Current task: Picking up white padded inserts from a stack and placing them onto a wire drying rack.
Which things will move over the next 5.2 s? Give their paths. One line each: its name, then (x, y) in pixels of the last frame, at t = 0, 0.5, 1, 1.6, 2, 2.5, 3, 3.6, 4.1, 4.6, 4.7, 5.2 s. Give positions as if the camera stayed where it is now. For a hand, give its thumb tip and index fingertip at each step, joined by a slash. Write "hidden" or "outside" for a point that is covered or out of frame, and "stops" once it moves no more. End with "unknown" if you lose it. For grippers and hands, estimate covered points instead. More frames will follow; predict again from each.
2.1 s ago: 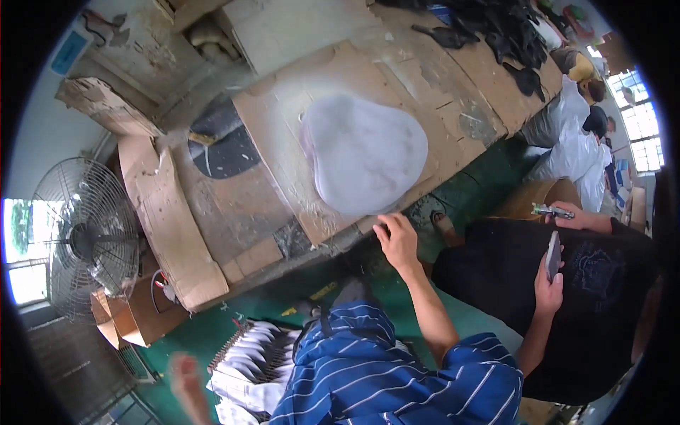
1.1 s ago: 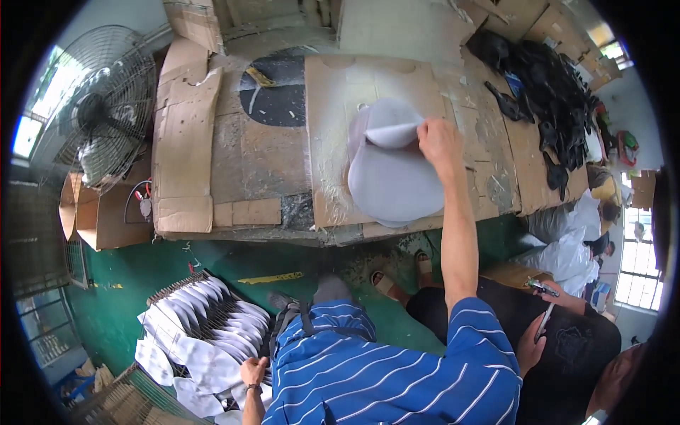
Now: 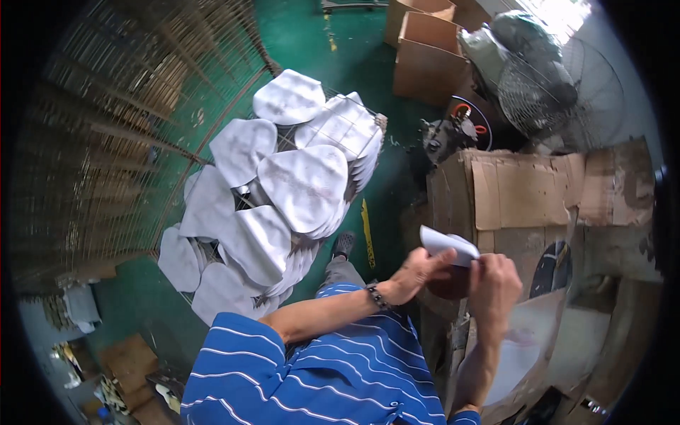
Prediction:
white padded insert: (449, 258) (338, 165) (360, 88) (353, 123) (346, 124) stops
left hand: (452, 255)/(455, 252) (361, 167)/(360, 158) (334, 89)/(340, 81) (313, 135)/(305, 129) (299, 138)/(298, 134) (295, 224)/(299, 223) (296, 319)/(302, 316) (321, 305)/(326, 304) (287, 318)/(293, 316) (296, 250)/(301, 251) (292, 246)/(298, 246) (326, 247)/(330, 241)
right hand: (478, 263)/(484, 263) (410, 240)/(421, 225) (424, 280)/(433, 274) (407, 281)/(415, 275) (398, 286)/(405, 279) (409, 282)/(413, 275) (423, 291)/(426, 285) (373, 291)/(371, 287) (365, 292)/(364, 281) (464, 311)/(464, 310) (475, 338)/(475, 339) (475, 361)/(478, 368)

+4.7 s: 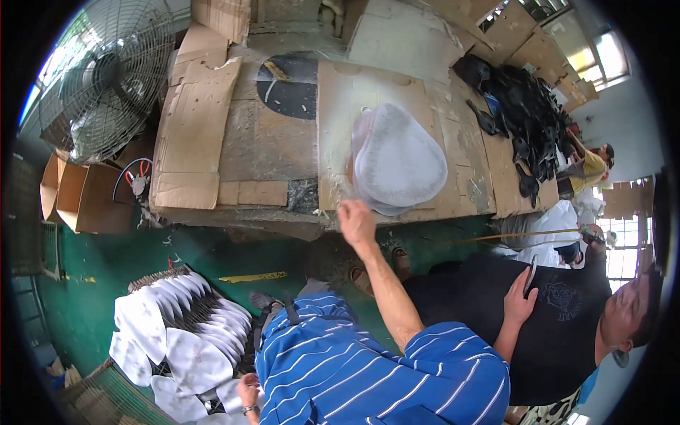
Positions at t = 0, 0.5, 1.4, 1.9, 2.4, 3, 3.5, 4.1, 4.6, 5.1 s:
white padded insert: (399, 157) (399, 157) (399, 88) (259, 231) (201, 355) (186, 325) (173, 320) (116, 330) (84, 347) (134, 359)
wire rack shelf: hidden hidden hidden hidden outside outside (221, 374) stops
left hand: (253, 382)/(253, 376) (244, 363)/(240, 357) (215, 303)/(214, 294) (255, 294)/(257, 273) outside outside (218, 333)/(201, 330) (128, 321)/(116, 336) (98, 367)/(95, 368) (153, 379)/(155, 378)
right hand: (337, 209)/(339, 206) (374, 194)/(384, 188) (407, 74)/(412, 76) (241, 196)/(239, 191) (182, 323)/(180, 319) (178, 310)/(177, 301) (162, 309)/(165, 298) (107, 326)/(112, 319) (85, 383)/(88, 374) (190, 332)/(195, 325)

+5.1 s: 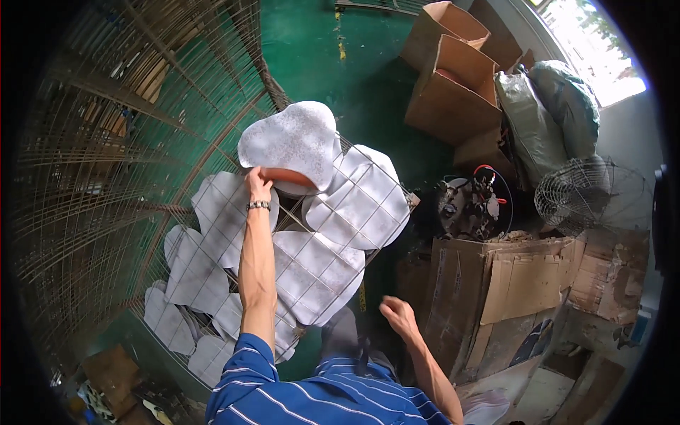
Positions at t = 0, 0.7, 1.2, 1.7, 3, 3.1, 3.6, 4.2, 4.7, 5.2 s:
white padded insert: (478, 415) (478, 415) (479, 419) outside (228, 239) (209, 231) (191, 262) (223, 302) (211, 211) (223, 203)
left hand: (259, 168)/(258, 167) (355, 295)/(359, 279) (460, 401)/(463, 396) (501, 420)/(501, 419) (201, 247)/(205, 219) (172, 235)/(172, 211) (168, 262)/(176, 243) (189, 293)/(202, 267) (193, 245)/(193, 238) (219, 249)/(208, 247)
right hand: (381, 305)/(385, 307) (455, 397)/(458, 398) (461, 414)/(463, 416) outside (394, 381)/(400, 369) (390, 379)/(396, 367) (351, 356)/(346, 342) (331, 303)/(312, 290) (376, 341)/(371, 330) (393, 359)/(393, 348)

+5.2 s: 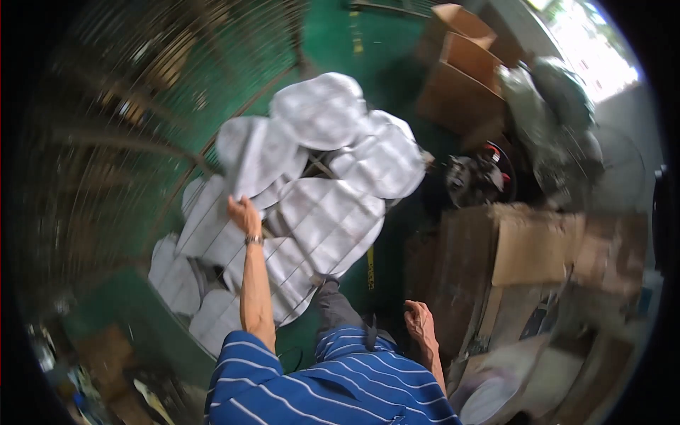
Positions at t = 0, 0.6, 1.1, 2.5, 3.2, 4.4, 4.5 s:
white padded insert: (255, 154) hidden hidden (250, 168) stops
white padded insert: (487, 401) (487, 401) (487, 401) (497, 354) (226, 234) (201, 237) (201, 237)
left hand: (245, 197)/(232, 197) (409, 239)/(407, 222) (459, 328)/(461, 320) (500, 364)/(511, 335) (176, 257)/(175, 237) (377, 219)/(380, 204) (377, 219)/(380, 204)
right hand: (409, 312)/(409, 302) (440, 361)/(441, 357) (469, 395)/(470, 398) (481, 380)/(483, 362) (298, 202)/(277, 198) (386, 340)/(387, 334) (389, 343)/(390, 337)

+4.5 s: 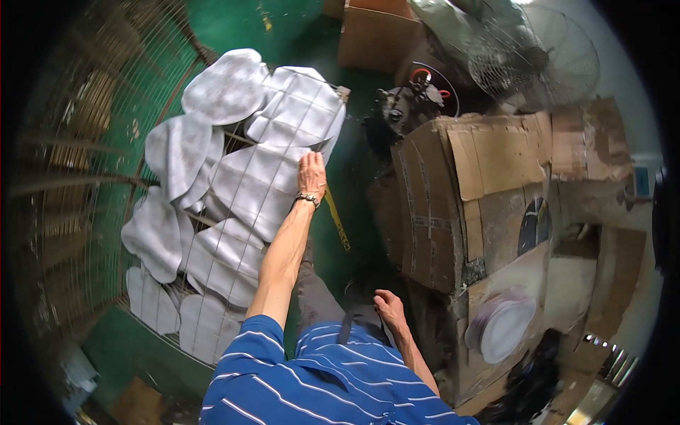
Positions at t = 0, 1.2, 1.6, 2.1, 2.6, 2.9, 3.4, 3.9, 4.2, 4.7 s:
white padded insert: (507, 329) (507, 329) (507, 329) (548, 325) (524, 298) (309, 317) (117, 330) (145, 306) stops
left hand: (317, 166)/(316, 150) (313, 178)/(315, 165) (329, 228)/(335, 213) (374, 270)/(379, 260) (462, 330)/(470, 316) (335, 314)/(334, 294) (119, 326)/(114, 323) (169, 313)/(171, 321) (174, 312)/(169, 326) (269, 252)/(251, 233)
right hand: (374, 295)/(374, 289) (426, 312)/(426, 310) (481, 332)/(486, 336) (559, 328)/(555, 332) (525, 289)/(530, 289) (367, 319)/(370, 314) (213, 314)/(200, 289) (279, 295)/(272, 276) (296, 297)/(292, 277) (368, 302)/(379, 293)

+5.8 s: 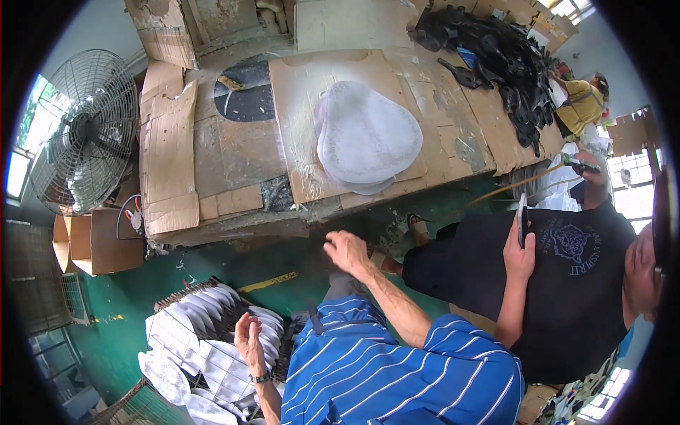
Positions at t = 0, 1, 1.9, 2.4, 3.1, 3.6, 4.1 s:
white padded insert: (368, 134) (330, 76) outside outside outside stops
left hand: (253, 322)/(248, 314) (275, 276)/(274, 264) outside outside (363, 420)/outside (361, 387)/(358, 377) (371, 374)/(373, 371)
right hand: (325, 244)/(330, 239) (324, 64)/(331, 63) outside outside (265, 383)/(257, 381) (263, 349)/(253, 344) (275, 323)/(266, 315)

